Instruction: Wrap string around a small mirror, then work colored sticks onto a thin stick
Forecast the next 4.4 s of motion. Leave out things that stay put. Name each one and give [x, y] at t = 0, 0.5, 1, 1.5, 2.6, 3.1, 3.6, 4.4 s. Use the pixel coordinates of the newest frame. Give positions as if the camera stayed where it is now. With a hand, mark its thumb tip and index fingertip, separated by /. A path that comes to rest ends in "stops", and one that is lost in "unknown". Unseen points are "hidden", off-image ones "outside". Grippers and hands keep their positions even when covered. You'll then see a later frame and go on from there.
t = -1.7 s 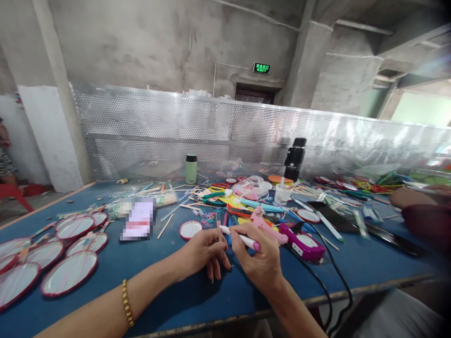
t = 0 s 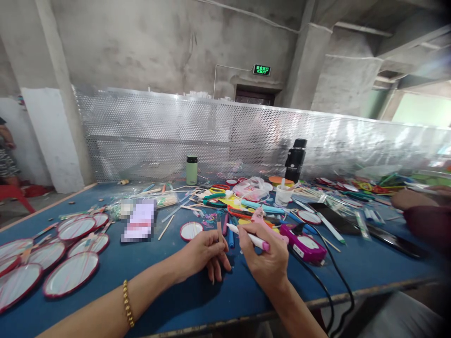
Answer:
thin flat wooden stick: [221, 237] [213, 224] [216, 228] [219, 233] stops
left hand: [232, 244]/[227, 249] [222, 228]/[221, 237] [227, 233]/[223, 241] [232, 241]/[227, 248] stops

